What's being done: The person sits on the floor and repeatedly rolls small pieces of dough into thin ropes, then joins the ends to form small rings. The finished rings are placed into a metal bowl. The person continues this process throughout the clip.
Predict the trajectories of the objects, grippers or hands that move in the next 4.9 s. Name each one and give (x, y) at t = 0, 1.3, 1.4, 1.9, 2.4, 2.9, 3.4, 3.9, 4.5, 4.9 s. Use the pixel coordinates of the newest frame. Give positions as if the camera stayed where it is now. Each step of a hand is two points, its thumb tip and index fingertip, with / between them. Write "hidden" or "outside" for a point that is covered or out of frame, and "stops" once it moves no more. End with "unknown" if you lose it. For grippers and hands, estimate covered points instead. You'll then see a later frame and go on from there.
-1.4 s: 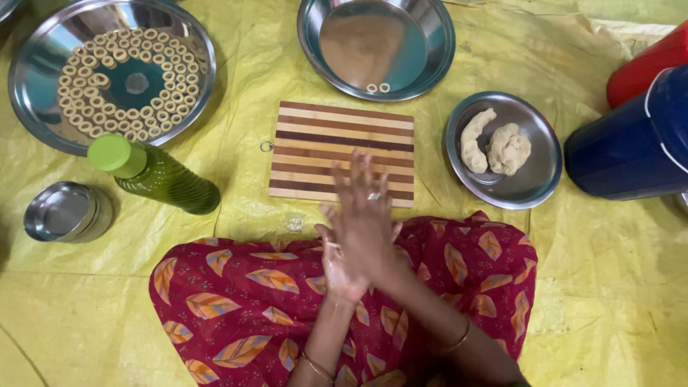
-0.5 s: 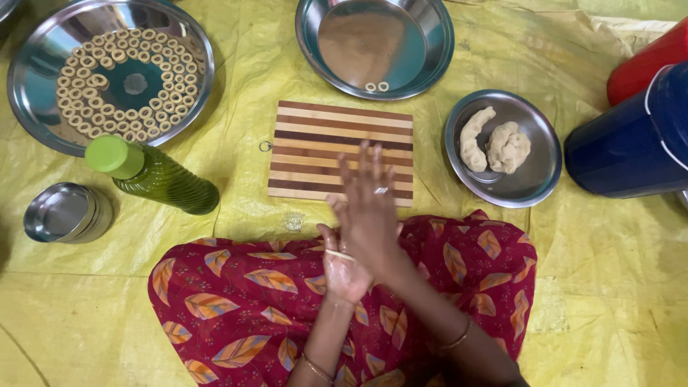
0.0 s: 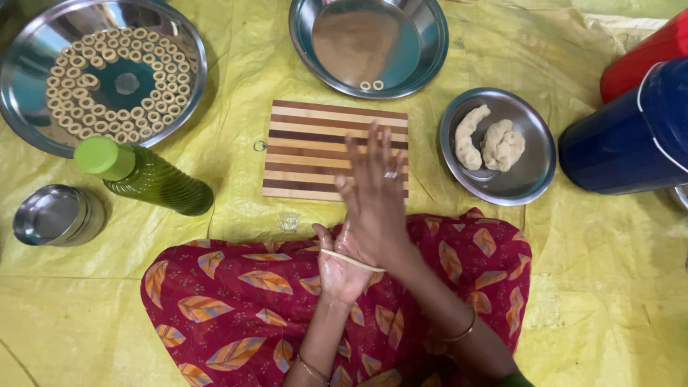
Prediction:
small dough piece (rope/ring): (351, 261) (334, 261) (351, 267) (371, 234) (412, 207) (411, 207) (409, 206) (404, 206) (394, 207) (395, 207)
left hand: (310, 221)/(360, 195) (308, 224)/(349, 191) (304, 223)/(351, 189) (336, 199)/(359, 155) (384, 211)/(395, 210) (379, 213)/(390, 212) (390, 224)/(393, 217) (390, 216)/(392, 209) (388, 214)/(390, 206) (393, 218)/(394, 205)
right hand: (340, 179)/(351, 138) (325, 228)/(331, 197) (370, 191)/(368, 160) (376, 242)/(363, 221) (420, 211)/(416, 202) (425, 211)/(420, 200) (426, 211)/(419, 199) (411, 214)/(407, 201) (404, 217)/(399, 206) (407, 215)/(401, 204)

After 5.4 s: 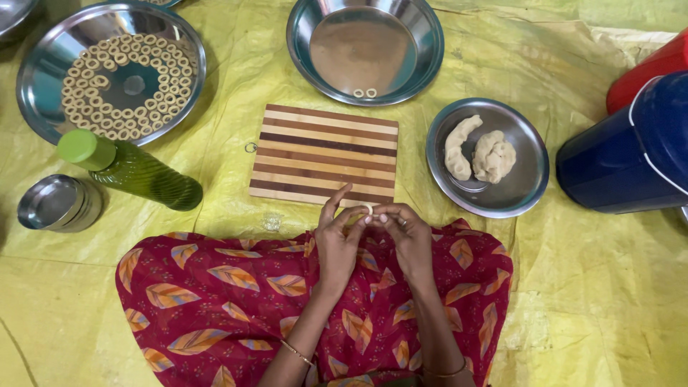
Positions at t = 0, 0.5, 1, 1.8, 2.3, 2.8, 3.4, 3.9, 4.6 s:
left hand: (367, 219)/(369, 211) (365, 218)/(369, 211) (369, 218)/(369, 210) (371, 218)/(368, 211) (365, 211)/(358, 205) (357, 204)/(359, 197) (354, 208)/(357, 202) (346, 209)/(342, 194) (348, 212)/(337, 194)
right hand: (383, 217)/(376, 210) (380, 218)/(380, 203) (382, 216)/(383, 203) (380, 215)/(382, 202) (380, 210)/(382, 198) (471, 146)/(471, 138) (375, 204)/(363, 197) (368, 212)/(365, 202) (364, 215)/(360, 203)

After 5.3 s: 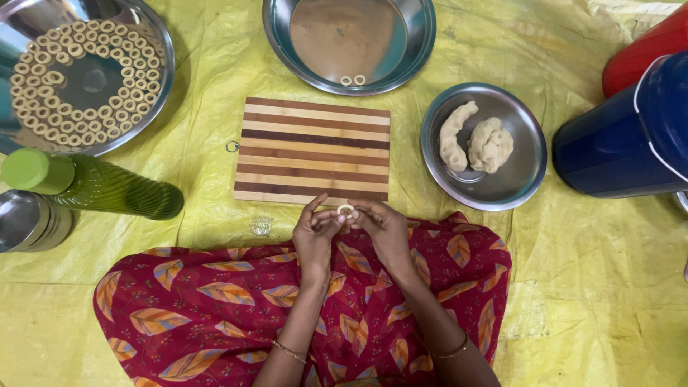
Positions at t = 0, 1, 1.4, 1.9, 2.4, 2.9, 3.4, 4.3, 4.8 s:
small dough piece (rope/ring): (346, 210) (349, 208) (345, 207) (366, 72) (370, 72) (374, 72) stops
small steel bowl of dough: (483, 146) (483, 146) (483, 146) (483, 146) (483, 146) (483, 146) (483, 146) (483, 150) (457, 159)
left hand: (340, 218)/(327, 195) (338, 216)/(327, 194) (336, 214)/(326, 194) (363, 79)/(356, 47) (367, 78)/(366, 62) (382, 67)/(382, 48) (298, 138)/(303, 127) (254, 150)/(261, 137) (257, 143)/(265, 132)
right hand: (356, 216)/(352, 203) (358, 214)/(354, 202) (359, 211)/(355, 196) (377, 192)/(375, 179) (380, 192)/(376, 179) (408, 183)/(402, 173) (453, 178)/(454, 171) (416, 172)/(432, 155) (422, 153)/(435, 136)

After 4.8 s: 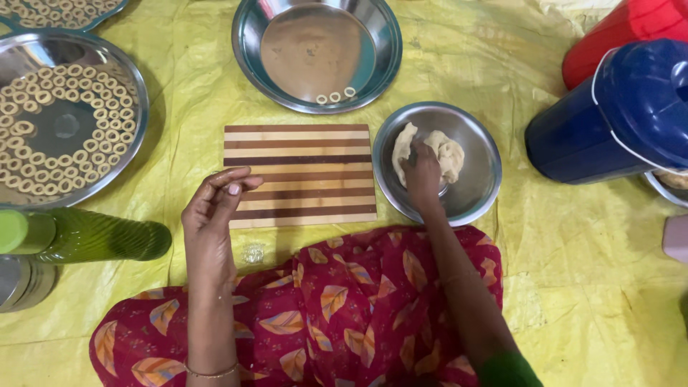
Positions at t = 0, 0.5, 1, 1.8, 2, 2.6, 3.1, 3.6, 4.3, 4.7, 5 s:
small dough piece (rope): hidden hidden hidden hidden hidden hidden hidden hidden hidden (430, 136) (444, 125)
right hand: (402, 162)/(413, 144) (410, 133)/(414, 134) (402, 143)/(408, 127) (421, 138)/(425, 134) (423, 142)/(426, 132) (422, 145)/(424, 130) (421, 138)/(426, 133) (423, 143)/(423, 130) (421, 138)/(425, 134) (442, 130)/(435, 133) (452, 131)/(449, 126)

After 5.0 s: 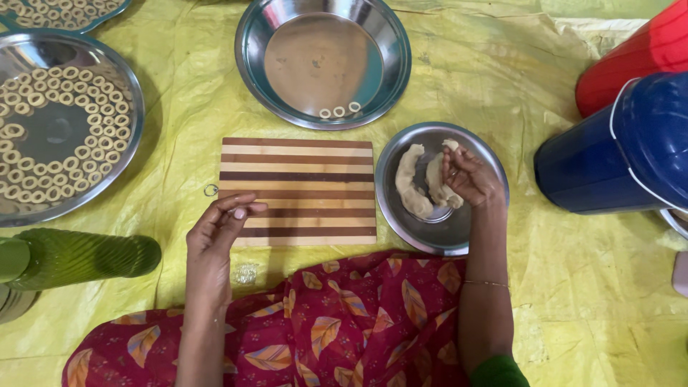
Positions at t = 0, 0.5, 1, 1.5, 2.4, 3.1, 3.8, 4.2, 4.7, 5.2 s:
small dough piece (rope): (450, 144) (414, 146) (277, 284) (274, 294) (268, 314) hidden hidden (259, 256) (238, 272) hidden
left hand: (244, 209)/(253, 198) (253, 209)/(260, 192) (264, 246)/(282, 194) (225, 310)/(288, 230) (221, 277)/(266, 261) (188, 257)/(234, 206) (198, 247)/(240, 196) (202, 237)/(262, 197) (197, 242)/(247, 193) (208, 246)/(244, 194)
right hand: (458, 151)/(455, 145) (424, 157)/(414, 147) (310, 297)/(283, 292) (152, 348)/(197, 264) (168, 232)/(163, 153) (167, 237)/(186, 177) (176, 263)/(200, 209) (202, 179)/(223, 128) (186, 223)/(206, 159) (181, 266)/(195, 211)

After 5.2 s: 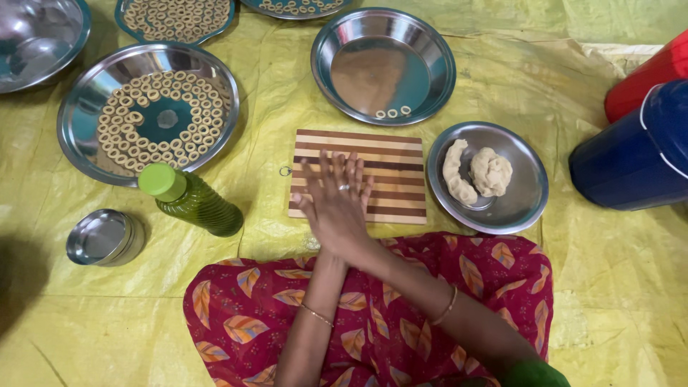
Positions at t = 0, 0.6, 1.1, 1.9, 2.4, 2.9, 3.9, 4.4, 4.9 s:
small dough piece (rope): hidden hidden (314, 222) hidden hidden (330, 209) (362, 193) (394, 186) (388, 196)
left hand: (312, 183)/(335, 152) (309, 181)/(344, 150) (302, 186)/(329, 153) (299, 183)/(338, 148) (309, 179)/(341, 146) (308, 187)/(344, 160) (335, 161)/(362, 145) (382, 198)/(384, 192) (384, 200)/(387, 203)
right hand: (296, 191)/(308, 152) (302, 178)/(335, 145) (304, 189)/(309, 153) (290, 190)/(297, 147) (286, 214)/(279, 176) (324, 178)/(326, 145) (384, 210)/(377, 200) (398, 183)/(396, 175) (447, 160)/(442, 153)

